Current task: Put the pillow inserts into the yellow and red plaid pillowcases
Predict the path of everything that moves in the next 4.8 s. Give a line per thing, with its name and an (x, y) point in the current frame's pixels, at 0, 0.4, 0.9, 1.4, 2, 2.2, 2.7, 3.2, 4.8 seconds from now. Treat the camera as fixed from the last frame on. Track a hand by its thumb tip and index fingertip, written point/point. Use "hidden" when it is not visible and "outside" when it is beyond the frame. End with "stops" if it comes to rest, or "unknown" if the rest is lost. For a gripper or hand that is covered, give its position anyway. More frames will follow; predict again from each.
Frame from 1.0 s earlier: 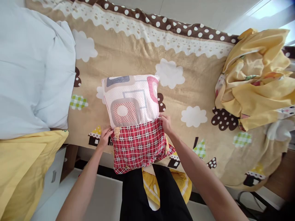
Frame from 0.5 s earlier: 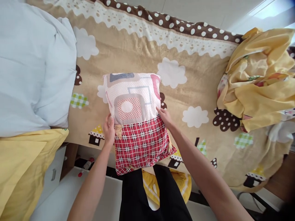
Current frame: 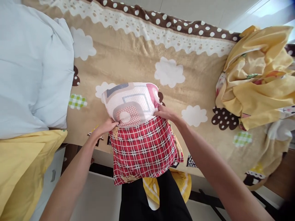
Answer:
pink and white patterned pillow insert: (132, 105) (133, 102) (133, 107) (122, 67) (123, 120) (123, 119) (130, 123) (133, 132) (130, 136)
red plaid pillowcase: (144, 149) (143, 142) (143, 154) (160, 146) (171, 124) (172, 124) (175, 123) (175, 124) (182, 147)
right hand: (152, 114)/(159, 114) (156, 102)/(153, 105) (156, 117)/(162, 118) (174, 77)/(174, 86) (141, 113)/(140, 107) (145, 126)/(149, 124) (161, 112)/(158, 110) (147, 114)/(146, 116) (168, 124)/(165, 123)

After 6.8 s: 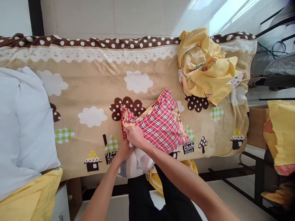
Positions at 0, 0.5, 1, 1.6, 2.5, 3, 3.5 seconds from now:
pink and white patterned pillow insert: (136, 163) (128, 149) (127, 141) (147, 131) (139, 152) (137, 138) (153, 139)
red plaid pillowcase: (159, 126) (159, 125) (167, 132) (180, 144) (170, 114) (149, 90) (139, 95)
left hand: (132, 145)/(133, 140) (118, 159)/(113, 148) (132, 157)/(131, 152) (135, 148)/(134, 141) (147, 168)/(150, 165) (134, 147)/(135, 147) (136, 137)/(134, 143)
right hand: (127, 129)/(127, 133) (156, 155)/(156, 150) unknown

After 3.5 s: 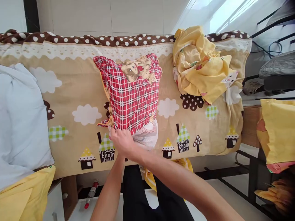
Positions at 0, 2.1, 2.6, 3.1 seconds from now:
pink and white patterned pillow insert: (145, 136) hidden (131, 112) (135, 121)
red plaid pillowcase: (131, 92) (121, 86) (162, 89) (162, 85)
right hand: (116, 135)/(115, 135) (138, 125)/(139, 128) (153, 129)/(155, 133) (142, 97)/(139, 93)

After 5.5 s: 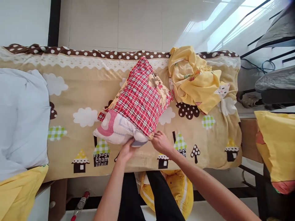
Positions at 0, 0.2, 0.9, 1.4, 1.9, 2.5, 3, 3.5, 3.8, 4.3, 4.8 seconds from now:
pink and white patterned pillow insert: (121, 130) (131, 140) (143, 147) (138, 146) (135, 142) (130, 125) (76, 155) (112, 152) (119, 158) (119, 157) (118, 138)
red plaid pillowcase: (141, 98) (144, 101) (149, 101) (143, 101) (140, 102) (157, 103) (110, 98) (113, 109) (116, 114) (117, 116) (117, 104)
left hand: (134, 138)/(135, 135) (119, 147)/(121, 141) (134, 136)/(132, 132) (125, 134)/(127, 132) (146, 142)/(145, 139) (134, 133)/(133, 129) (108, 164)/(107, 150) (120, 154)/(120, 147) (121, 169)/(119, 169) (101, 159)/(101, 157) (106, 142)/(114, 137)
right hand: (151, 140)/(151, 142) (163, 139)/(163, 143) (126, 127)/(126, 130) (129, 132)/(124, 130) (160, 136)/(158, 136) (168, 143)/(165, 146) (159, 137)/(152, 142) (140, 155)/(140, 155) (154, 151)/(153, 152) (132, 158)/(137, 149) (106, 159)/(122, 131)

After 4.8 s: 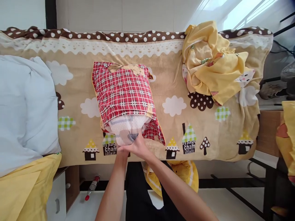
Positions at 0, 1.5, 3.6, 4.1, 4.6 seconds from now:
pink and white patterned pillow insert: (128, 129) (121, 73) hidden hidden (116, 151)
red plaid pillowcase: (124, 93) (111, 50) (132, 125) (123, 129) (140, 140)
left hand: (116, 132)/(124, 128) (134, 108)/(134, 109) (97, 121)/(98, 127) unknown
right hand: (118, 150)/(132, 122) (126, 82)/(135, 70) (155, 153)/(154, 157) (171, 115)/(170, 117) (199, 145)/(196, 148)

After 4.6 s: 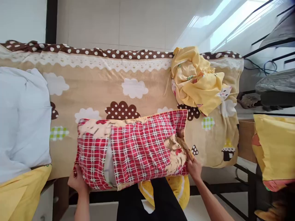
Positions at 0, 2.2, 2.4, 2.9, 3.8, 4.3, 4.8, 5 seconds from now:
pink and white patterned pillow insert: (110, 161) (114, 129) (114, 131) (115, 139) hidden hidden hidden hidden
red plaid pillowcase: (133, 149) (133, 129) (134, 132) (134, 133) (134, 131) (132, 137) (133, 134) (133, 132)
left hand: (80, 164)/(81, 171) (83, 146)/(85, 152) (80, 151)/(82, 159) (91, 148)/(86, 140) (122, 130)/(120, 125) (123, 134)/(121, 132) (123, 132)/(121, 127) (123, 130)/(121, 126)
right hand: (187, 154)/(185, 157) (182, 143)/(180, 144) (182, 146)/(182, 149) (171, 139)/(175, 131) (148, 128)/(151, 119) (148, 133)/(149, 127) (148, 130)/(149, 123) (148, 128)/(150, 120)

